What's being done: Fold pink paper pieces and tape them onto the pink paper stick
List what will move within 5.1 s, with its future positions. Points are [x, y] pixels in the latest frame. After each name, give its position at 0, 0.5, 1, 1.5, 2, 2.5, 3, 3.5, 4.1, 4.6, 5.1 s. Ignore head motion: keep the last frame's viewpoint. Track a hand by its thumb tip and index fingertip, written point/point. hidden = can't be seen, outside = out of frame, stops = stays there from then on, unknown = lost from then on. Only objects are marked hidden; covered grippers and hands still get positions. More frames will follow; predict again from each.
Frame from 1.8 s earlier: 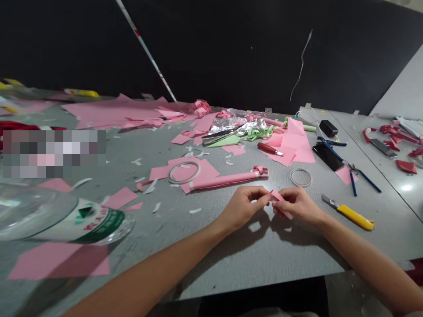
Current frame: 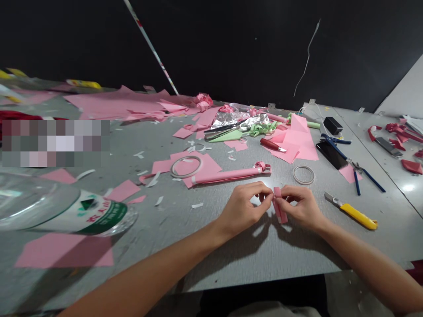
folded pink paper strip: [280, 206] [280, 206] [282, 207] [284, 212] [279, 206] [275, 217] [263, 208] [268, 211] [267, 190] [271, 183] [277, 187]
left hand: [272, 194]/[274, 203] [273, 195]/[274, 203] [275, 197]/[275, 201] [276, 199]/[278, 203] [277, 194]/[273, 197] [278, 204]/[274, 212] [272, 191]/[271, 199] [267, 206]/[266, 214] [268, 194]/[270, 199] [273, 198]/[274, 202] [273, 199]/[274, 204]
right hand: [274, 197]/[272, 205] [273, 199]/[271, 206] [276, 198]/[275, 203] [276, 203]/[275, 206] [275, 199]/[274, 204] [274, 199]/[276, 204] [273, 204]/[277, 208] [275, 206]/[277, 214] [274, 202]/[277, 209] [275, 202]/[275, 208] [278, 203]/[274, 209]

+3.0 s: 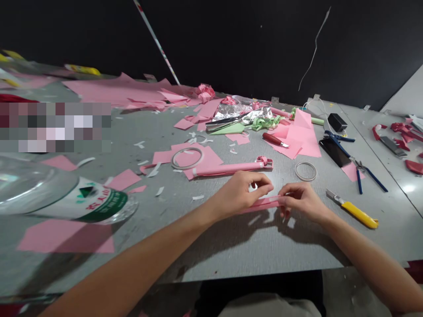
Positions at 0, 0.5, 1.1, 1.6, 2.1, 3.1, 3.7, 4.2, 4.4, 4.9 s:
folded pink paper strip: [264, 203] [269, 206] [269, 185] [273, 178] [279, 183] [279, 183] [278, 184] stops
left hand: [274, 187]/[272, 194] [269, 201]/[267, 209] [270, 189]/[272, 194] [275, 194]/[276, 198] [275, 194]/[276, 199] [275, 194]/[276, 200] [275, 195]/[281, 200] stops

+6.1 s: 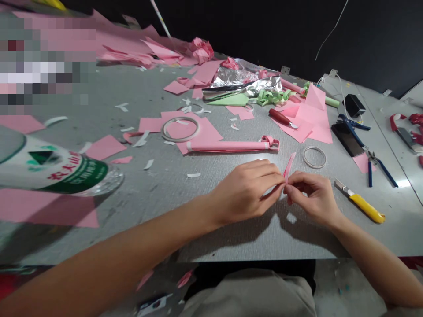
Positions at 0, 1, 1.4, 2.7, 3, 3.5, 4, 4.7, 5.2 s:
folded pink paper strip: [288, 171] [287, 170] [287, 171] [289, 157] [293, 150] [278, 162] [275, 180] [282, 199] [285, 195]
left hand: [282, 185]/[283, 190] [284, 184]/[286, 191] [283, 185]/[285, 190] [256, 155]/[252, 164] [270, 203]/[279, 210] [274, 151]/[266, 151] [287, 169]/[275, 180] [289, 181]/[285, 190] [283, 178]/[282, 180]
right hand: [284, 189]/[282, 193] [285, 189]/[285, 194] [284, 189]/[285, 194] [292, 175]/[292, 181] [297, 170]/[290, 174] [284, 180]/[280, 186] [288, 181]/[283, 185] [287, 186]/[286, 192] [286, 185]/[286, 192]

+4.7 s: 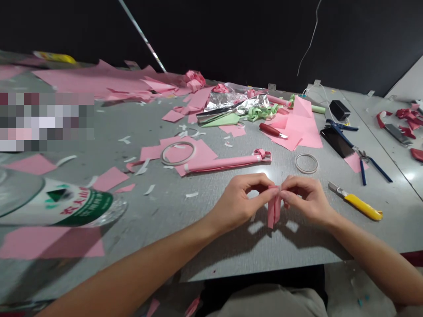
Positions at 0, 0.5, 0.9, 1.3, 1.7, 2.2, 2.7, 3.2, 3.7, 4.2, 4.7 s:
folded pink paper strip: [274, 207] [276, 203] [275, 198] [274, 202] [275, 203] [275, 206] [274, 205] [276, 211] [280, 212] [285, 200] [288, 202]
left hand: [278, 189]/[276, 198] [273, 187]/[271, 189] [274, 190]/[278, 193] [274, 190]/[281, 191] [276, 190]/[280, 193] [275, 189]/[278, 196] [275, 188]/[276, 189] [277, 190]/[276, 201] [277, 190]/[277, 199] [275, 190]/[273, 200] [273, 186]/[273, 189]

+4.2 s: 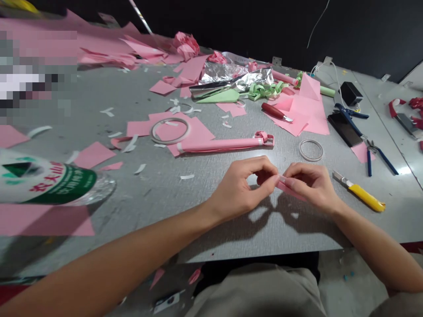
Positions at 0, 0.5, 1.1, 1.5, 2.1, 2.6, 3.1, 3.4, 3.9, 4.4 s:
folded pink paper strip: [289, 188] [292, 190] [283, 182] [282, 183] [282, 182] [279, 180] [284, 176] [286, 172] [284, 169] [278, 169]
left hand: [278, 176]/[276, 187] [276, 172]/[277, 176] [276, 175]/[279, 178] [277, 174]/[279, 180] [275, 176]/[278, 178] [269, 172]/[270, 178] [254, 144]/[246, 146] [265, 162]/[270, 165] [279, 166]/[274, 170] [280, 171]/[277, 175]
right hand: [283, 180]/[284, 189] [280, 180]/[280, 189] [277, 179]/[277, 187] [278, 180]/[277, 189] [277, 180]/[277, 188] [277, 180]/[277, 188] [282, 175]/[281, 182] [283, 172]/[281, 177] [280, 171]/[278, 170] [281, 174]/[277, 173]

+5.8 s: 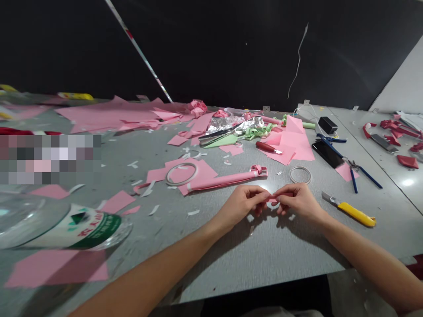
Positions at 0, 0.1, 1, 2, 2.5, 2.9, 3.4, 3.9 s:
folded pink paper strip: [272, 199] [272, 199] [271, 195] [270, 194] [271, 198] [270, 194] stops
left hand: [273, 194]/[271, 203] [273, 195]/[272, 203] [271, 195]/[273, 198] [272, 194]/[266, 207] [273, 198]/[272, 208] [270, 193]/[269, 202] [266, 187]/[265, 195] [264, 184]/[264, 192]
right hand: [272, 200]/[271, 200] [272, 200]/[271, 200] [271, 196]/[273, 195] [274, 192]/[275, 200] [270, 200]/[271, 207] [272, 197]/[274, 209] [269, 200]/[271, 212] [267, 203]/[271, 213]

